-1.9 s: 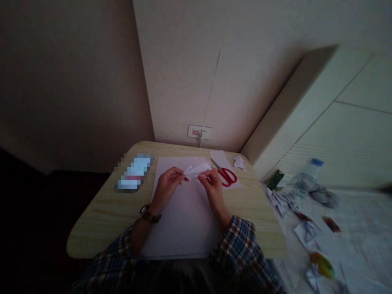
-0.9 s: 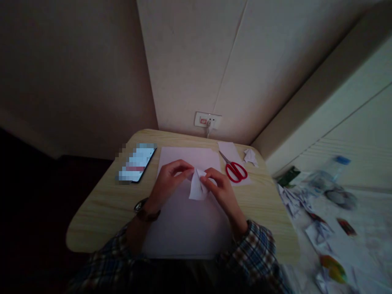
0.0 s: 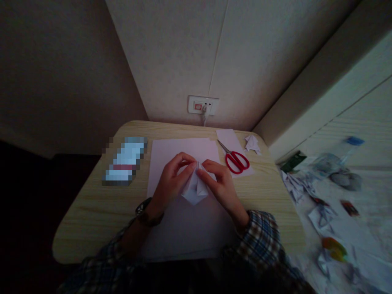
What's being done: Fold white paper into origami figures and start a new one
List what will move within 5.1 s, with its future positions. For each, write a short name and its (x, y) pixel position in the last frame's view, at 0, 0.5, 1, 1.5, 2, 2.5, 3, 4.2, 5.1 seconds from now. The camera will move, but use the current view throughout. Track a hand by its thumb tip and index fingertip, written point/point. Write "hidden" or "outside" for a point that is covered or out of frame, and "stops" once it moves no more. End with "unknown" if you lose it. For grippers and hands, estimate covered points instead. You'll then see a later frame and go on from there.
white folded origami paper: (195, 187) (198, 182) (199, 179) (197, 184) (204, 183) (202, 183) (202, 181) (197, 173) (197, 173)
left hand: (195, 164)/(195, 166) (194, 165)/(197, 162) (199, 167)/(199, 167) (200, 172)/(197, 155) (204, 179)/(200, 173) (203, 180)/(198, 179) (197, 185)/(197, 180) (194, 170)/(194, 176) (195, 169)/(195, 175)
right hand: (197, 169)/(200, 184) (198, 168)/(200, 182) (202, 166)/(204, 181) (201, 168)/(202, 179) (212, 163)/(209, 174) (207, 164)/(206, 174) (202, 166)/(205, 174) (201, 170)/(206, 173) (200, 169)/(207, 175)

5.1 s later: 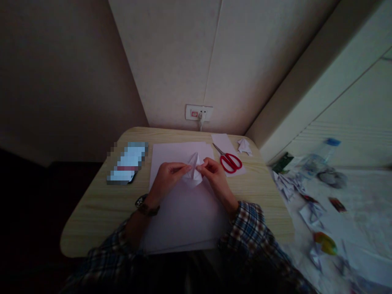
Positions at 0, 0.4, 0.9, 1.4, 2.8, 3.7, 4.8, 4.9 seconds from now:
white folded origami paper: (194, 171) (193, 171) (191, 171) (192, 170) (191, 172) (192, 178) (191, 166) (185, 163)
left hand: (192, 167)/(193, 172) (196, 169)/(196, 166) (195, 170)/(191, 171) (194, 171)/(191, 169) (195, 173)/(191, 171) (197, 178)/(193, 176) (189, 166)/(185, 159) (186, 162)/(180, 155)

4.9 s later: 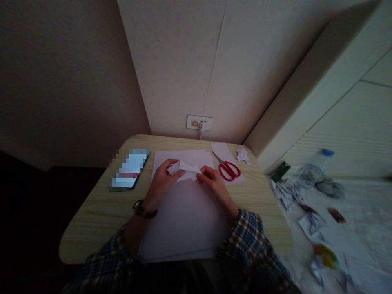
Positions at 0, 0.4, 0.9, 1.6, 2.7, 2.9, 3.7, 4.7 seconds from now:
white folded origami paper: (186, 171) (190, 175) (192, 171) (195, 169) (198, 165) stops
left hand: (186, 170)/(181, 162) (190, 175)/(186, 163) (193, 177)/(189, 165) (195, 176)/(194, 177) (198, 182)/(195, 179) (197, 179)/(192, 178) stops
right hand: (196, 175)/(200, 179) (201, 169)/(198, 169) (192, 177)/(193, 181) (198, 174)/(200, 170) (201, 169)/(208, 160) (197, 173)/(201, 177) stops

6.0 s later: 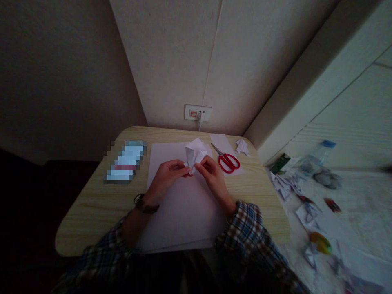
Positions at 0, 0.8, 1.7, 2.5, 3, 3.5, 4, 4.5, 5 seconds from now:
white folded origami paper: (195, 154) (192, 151) (192, 154) (186, 160) (185, 159) (184, 161) (191, 154) stops
left hand: (193, 168)/(190, 170) (190, 165)/(187, 169) (190, 165)/(187, 168) (181, 161)/(178, 159) (180, 160)/(178, 161) (177, 158)/(175, 160) (190, 167)/(187, 169) (191, 169)/(187, 169) (192, 170)/(187, 169)
right hand: (195, 164)/(200, 169) (187, 169)/(193, 174) (187, 172)/(187, 173) (184, 177)/(183, 176) (183, 178)/(184, 178) (181, 178)/(182, 178) (188, 170)/(192, 176) (191, 168)/(195, 173) (190, 168)/(196, 174)

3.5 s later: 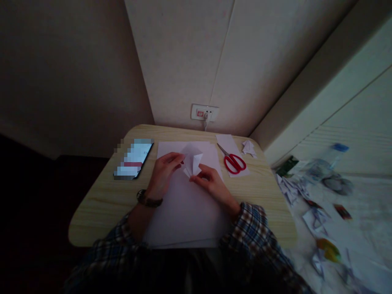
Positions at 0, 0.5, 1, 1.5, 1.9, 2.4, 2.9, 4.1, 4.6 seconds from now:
white folded origami paper: (192, 160) (199, 153) (197, 153) (197, 153) (197, 153) (196, 152) (196, 153) (196, 156) (195, 156)
left hand: (185, 156)/(183, 159) (197, 166)/(195, 168) (198, 168)/(194, 168) (199, 169)/(195, 168) (200, 170)/(194, 167) (200, 167)/(194, 167) (199, 165)/(195, 170) (201, 171)/(195, 175) (200, 171)/(195, 175)
right hand: (188, 177)/(189, 177) (196, 169)/(199, 176) (199, 167)/(202, 172) stops

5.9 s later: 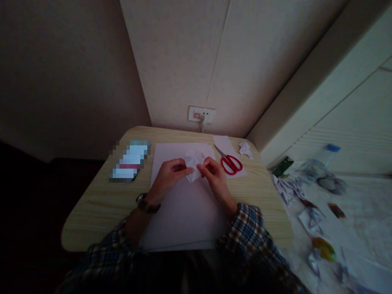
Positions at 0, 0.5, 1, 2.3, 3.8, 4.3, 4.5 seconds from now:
left hand: (197, 169)/(191, 171) (193, 165)/(189, 169) (189, 164)/(189, 163) (194, 165)/(182, 167) (193, 168)/(184, 150) (191, 163)/(188, 160) (188, 161)/(185, 158)

